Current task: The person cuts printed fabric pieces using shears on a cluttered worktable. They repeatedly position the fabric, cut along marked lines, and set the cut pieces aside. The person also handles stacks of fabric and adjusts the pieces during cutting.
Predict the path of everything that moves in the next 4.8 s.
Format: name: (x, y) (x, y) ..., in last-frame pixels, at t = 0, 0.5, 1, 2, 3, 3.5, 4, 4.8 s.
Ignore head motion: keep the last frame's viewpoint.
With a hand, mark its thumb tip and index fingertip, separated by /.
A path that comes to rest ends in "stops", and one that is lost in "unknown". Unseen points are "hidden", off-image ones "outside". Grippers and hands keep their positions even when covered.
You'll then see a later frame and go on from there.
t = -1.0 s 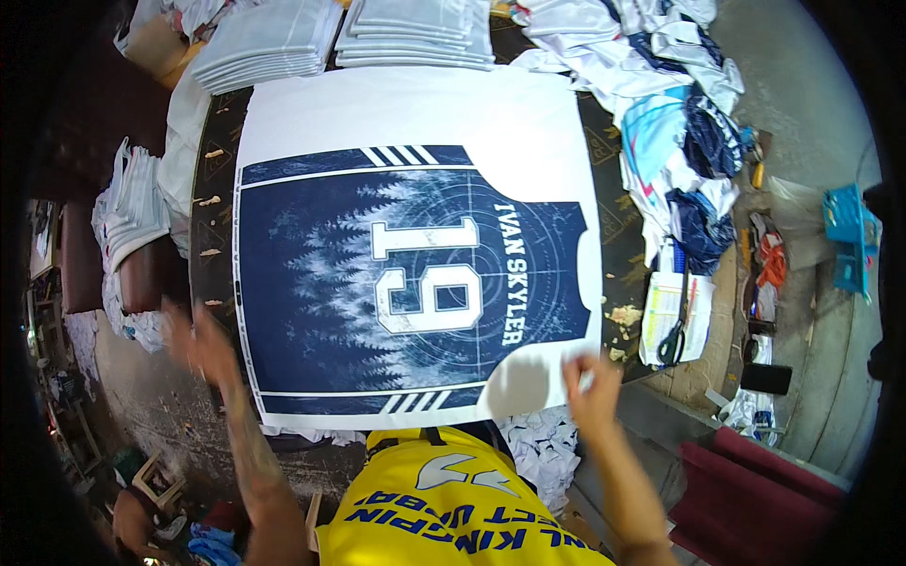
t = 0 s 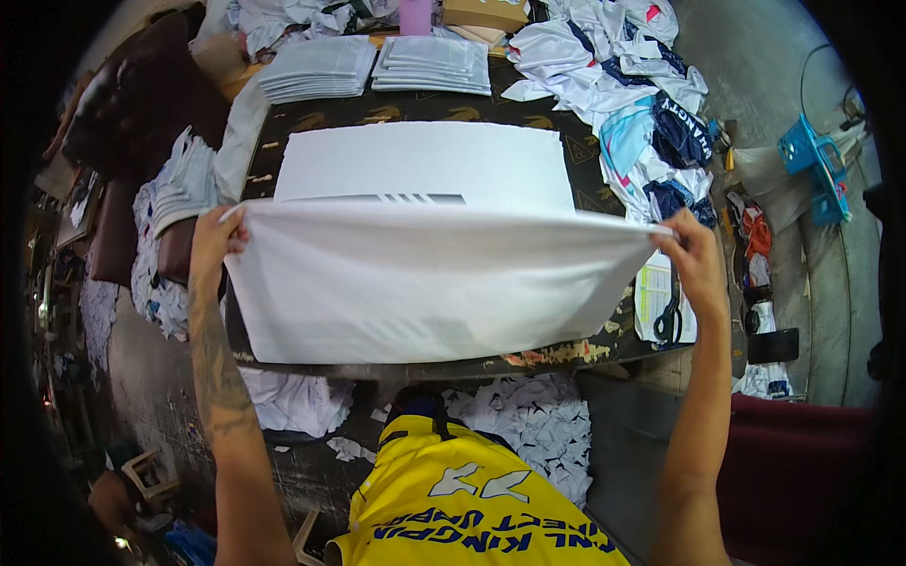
white fabric with navy number 19 jersey print: (432, 262) (432, 238) (430, 225) (430, 246) (441, 244) stops
white fabric with navy Phantom jersey print: (573, 68) (573, 68) (573, 68) (573, 68) (562, 55) (595, 13) outside (464, 458)
left hand: (244, 215)/(245, 220) (312, 150)/(298, 151) (324, 145)/(310, 138) (298, 312)/(269, 294) (290, 187)/(286, 180) (387, 61)/(386, 48) unknown
right hand: (651, 239)/(653, 234) (582, 151)/(589, 164) (566, 149)/(576, 153) (594, 320)/(603, 318) (596, 102)/(601, 113) outside (805, 115)/(793, 100) (664, 394)/(666, 391)

